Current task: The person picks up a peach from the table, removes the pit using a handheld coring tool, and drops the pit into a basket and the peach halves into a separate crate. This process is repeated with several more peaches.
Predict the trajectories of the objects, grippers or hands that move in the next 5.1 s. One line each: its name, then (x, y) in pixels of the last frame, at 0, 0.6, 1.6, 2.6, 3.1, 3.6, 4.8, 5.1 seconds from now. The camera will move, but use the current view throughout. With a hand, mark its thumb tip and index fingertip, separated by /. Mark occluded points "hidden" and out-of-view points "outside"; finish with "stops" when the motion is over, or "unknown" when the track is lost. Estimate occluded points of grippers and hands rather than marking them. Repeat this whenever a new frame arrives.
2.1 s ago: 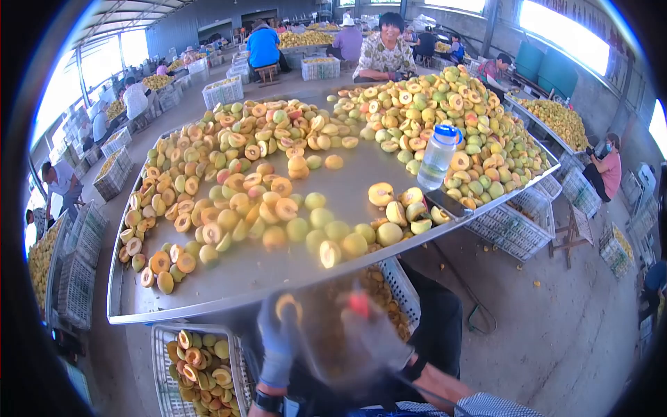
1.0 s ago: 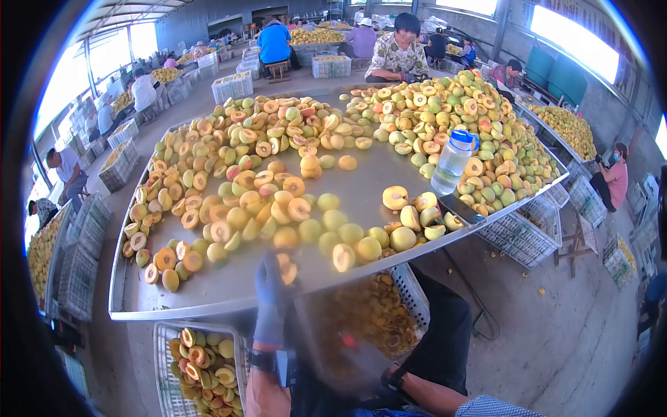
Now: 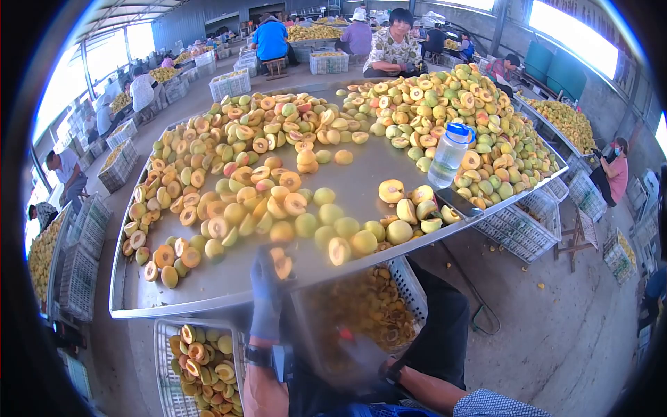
red-handled coring tool: (345, 334) (345, 331) (339, 317) (337, 329) (332, 338) (350, 333) (338, 337) (343, 338)
peach half: (281, 264) (282, 264) (318, 308) (330, 313) (309, 322) (288, 330) hidden hidden
peach half: (170, 276) (170, 276) (170, 276) (170, 276) (170, 276) (170, 276) (307, 319) (316, 322)
left hand: (259, 248)/(281, 246) (270, 248)/(280, 247) (301, 293)/(321, 293) (319, 295)/(331, 301) (337, 310)/(340, 321) (274, 313)/(288, 319) (297, 314)/(299, 305) (304, 316)/(308, 306)
right hand: (341, 343)/(344, 345) (342, 340)/(342, 335) (334, 332)/(339, 322) (330, 338)/(331, 330) (327, 349)/(329, 359) (358, 341)/(355, 349) (340, 346)/(341, 357) (336, 348)/(340, 350)

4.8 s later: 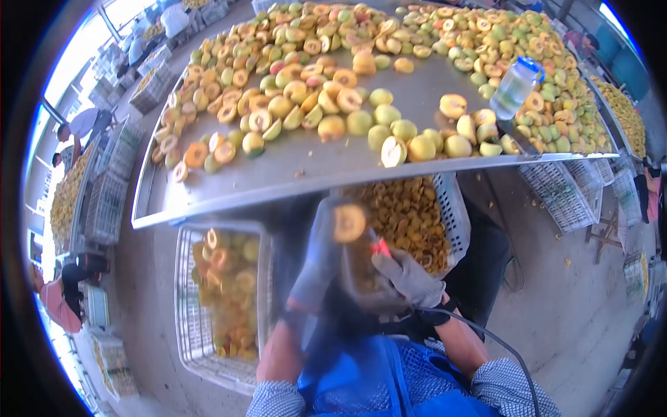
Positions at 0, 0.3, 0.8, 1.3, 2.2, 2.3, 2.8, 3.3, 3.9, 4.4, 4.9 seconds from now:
peach half: (348, 222) (358, 226) (370, 230) (369, 227) (373, 228) (374, 228) (376, 228) (372, 237) (376, 239) (218, 234) hidden
left hand: (338, 215)/(342, 206) (346, 218)/(352, 207) (357, 216)/(361, 213) (356, 216)/(368, 210) (368, 220)/(370, 218) (368, 220)/(371, 218) (369, 213)/(378, 215) (368, 215)/(376, 220) (365, 215)/(386, 227) (234, 223)/(231, 218) (344, 136)/(340, 115)
right hand: (380, 258)/(377, 271) (374, 260)/(377, 264) (373, 260)/(378, 251) (372, 256)/(374, 250) (363, 256)/(366, 249) (363, 256)/(365, 250) (364, 258)/(361, 257) (357, 259)/(357, 271) (365, 271)/(366, 286) (383, 250)/(383, 267) (378, 259)/(380, 272)

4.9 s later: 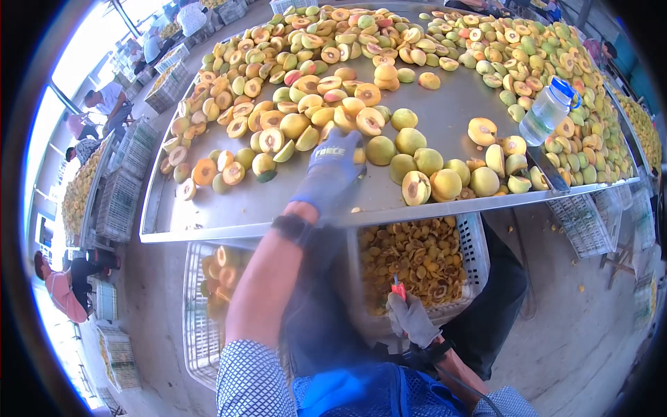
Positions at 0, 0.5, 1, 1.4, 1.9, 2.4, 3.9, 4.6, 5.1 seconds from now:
red-handled coring tool: (398, 289) (392, 270) (389, 276) (389, 289) (382, 289) (378, 297) (393, 286) (391, 280) (377, 291)
orange-yellow peach half: (352, 154) (356, 241) (386, 256) (374, 263) (384, 271) (384, 282) hidden hidden hidden
peach half: (285, 151) (285, 151) (285, 151) (285, 151) (285, 151) (285, 151) (286, 147) (369, 273) (370, 274)
left hand: (362, 165)/(359, 141) (329, 224)/(349, 217) (373, 242)/(388, 242) (391, 251)/(394, 254) (393, 258)/(398, 266) (395, 271)/(397, 278) (296, 159)/(278, 144) (357, 263)/(369, 242) (360, 262)/(381, 259)
right hand: (391, 296)/(392, 309) (385, 284)/(391, 279) (383, 287)/(386, 276) (375, 300)/(370, 303) (378, 298)/(371, 309) (380, 301)/(375, 322) (391, 290)/(389, 306) (377, 291)/(375, 286) (369, 302)/(376, 295)

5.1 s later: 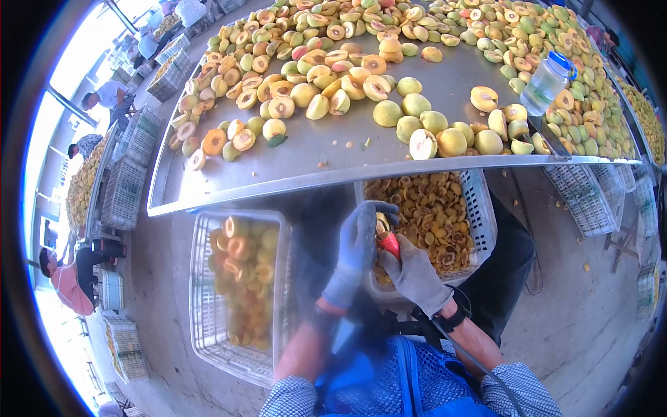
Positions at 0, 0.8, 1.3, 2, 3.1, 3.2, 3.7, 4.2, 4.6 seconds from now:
red-handled coring tool: (389, 242) (389, 245) (383, 248) (379, 255) (389, 246) (391, 234) (394, 229) (381, 248) (378, 254)
peach half: (381, 222) (376, 226) (373, 231) (384, 235) hidden hidden hidden hidden hidden
peach half: (244, 140) (244, 140) (244, 140) (244, 140) (239, 140) (278, 171) (376, 228) (370, 233) (369, 242)
left hand: (371, 208)/(392, 207) (361, 205)/(381, 197) (370, 207)/(388, 204) (382, 218)/(397, 237) (254, 154)/(247, 137) (278, 183)/(276, 157) (370, 221)/(379, 211) (348, 207)/(378, 225) (374, 227)/(372, 226)
right hand: (381, 252)/(387, 248) (382, 251)/(383, 250) (378, 252)/(382, 256) (382, 260)/(381, 284) (387, 249)/(384, 263) (386, 240)/(379, 255) (386, 237)/(383, 241) (373, 260)/(386, 248) (368, 265)/(372, 252)

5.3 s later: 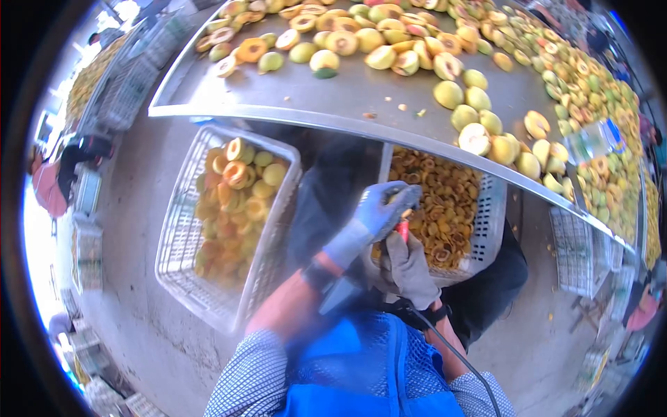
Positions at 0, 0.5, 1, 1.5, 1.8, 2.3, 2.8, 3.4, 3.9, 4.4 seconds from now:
red-handled coring tool: (402, 228) (399, 230) (396, 233) (440, 223) (411, 227) (417, 201) (411, 204) (409, 215) (405, 222) (427, 219)
peach half: (406, 213) (408, 216) (411, 218) (265, 171) hidden hidden hidden hidden hidden hidden
yellow-green peach half: (324, 62) (324, 62) (324, 62) (324, 62) (326, 60) (361, 136) (408, 179) (400, 184) (416, 203) (267, 166)
left hand: (416, 192)/(417, 201) (420, 201)/(417, 214) (421, 197)/(419, 221) (279, 162)/(277, 153) (335, 64)/(321, 40) (343, 106)/(358, 104) (406, 155)/(420, 162) (431, 183)/(427, 180) (429, 178)/(433, 196) (295, 148)/(290, 140)
right hand: (391, 233)/(385, 243) (393, 235)/(381, 247) (395, 238)/(381, 256) (440, 226)/(421, 242) (410, 231)/(399, 247) (410, 210)/(405, 207) (402, 210)/(405, 204) (389, 228)/(386, 242) (408, 229)/(398, 259) (419, 227)/(411, 244)

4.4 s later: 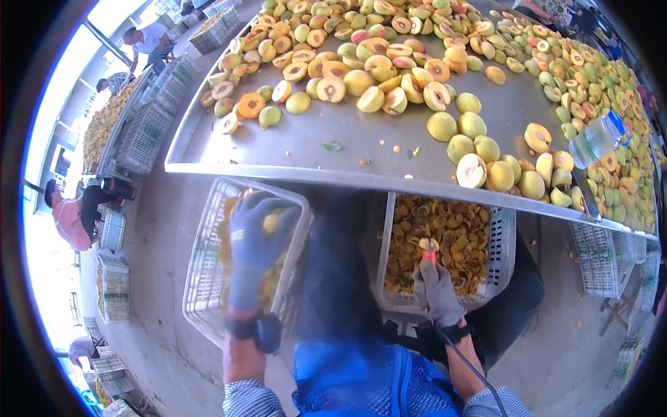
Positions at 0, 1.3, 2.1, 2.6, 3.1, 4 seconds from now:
red-handled coring tool: (429, 256) (420, 259) (415, 256) (412, 254) (406, 261) (405, 266)
peach half: (370, 100) (395, 237) (392, 238) (402, 238) (401, 235) (408, 236)
left hand: (293, 208)/(289, 200) (391, 241)/(396, 207) (379, 221)/(396, 217) (401, 222)/(407, 220) (415, 229)/(418, 230) (426, 242)/(421, 238)
right hand: (421, 265)/(416, 282) (406, 263)/(404, 260) (408, 262)/(405, 264) (406, 261)/(409, 257) (399, 267)/(394, 274) (399, 269)/(390, 287)

